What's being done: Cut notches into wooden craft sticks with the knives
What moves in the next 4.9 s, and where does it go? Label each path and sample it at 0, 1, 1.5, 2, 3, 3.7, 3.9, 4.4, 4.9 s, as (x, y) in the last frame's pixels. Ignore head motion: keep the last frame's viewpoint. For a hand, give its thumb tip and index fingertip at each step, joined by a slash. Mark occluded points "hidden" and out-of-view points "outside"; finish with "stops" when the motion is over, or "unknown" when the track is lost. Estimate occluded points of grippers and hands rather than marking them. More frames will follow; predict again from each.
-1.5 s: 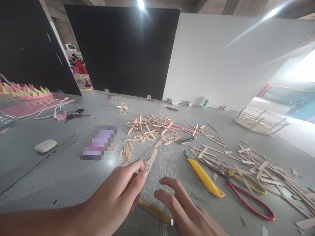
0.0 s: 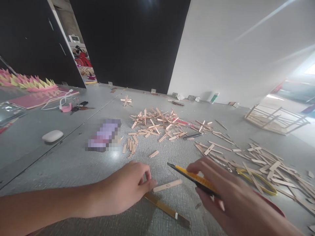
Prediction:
yellow and black utility knife: (199, 182) (220, 156) (230, 174) (226, 178) hidden (206, 190) (202, 184) (203, 191) (204, 189)
left hand: (155, 177)/(146, 187) (156, 174)/(152, 184) (161, 178)/(159, 186) (159, 180)/(172, 185) (163, 204)/(174, 177) (166, 211)/(175, 177) (169, 209)/(177, 179) (171, 210)/(171, 187) (170, 209)/(170, 185)
right hand: (203, 185)/(191, 176) (192, 162)/(195, 168) (187, 164)/(191, 168) (182, 170)/(187, 178) unknown

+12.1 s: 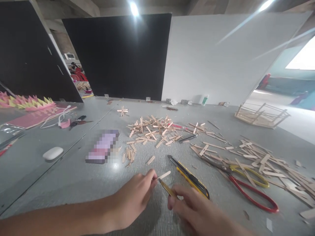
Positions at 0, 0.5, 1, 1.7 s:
wooden craft stick: (161, 177) (167, 179) (167, 177) (165, 174)
slim knife with tan handle: (170, 191) (178, 212) (173, 193) (174, 190)
left hand: (157, 179)/(153, 191) (163, 185)/(155, 205) (159, 184)/(155, 202) (154, 185)/(151, 200)
right hand: (169, 199)/(174, 211) (167, 192)/(163, 213) (168, 188)/(168, 206) (170, 188)/(171, 208)

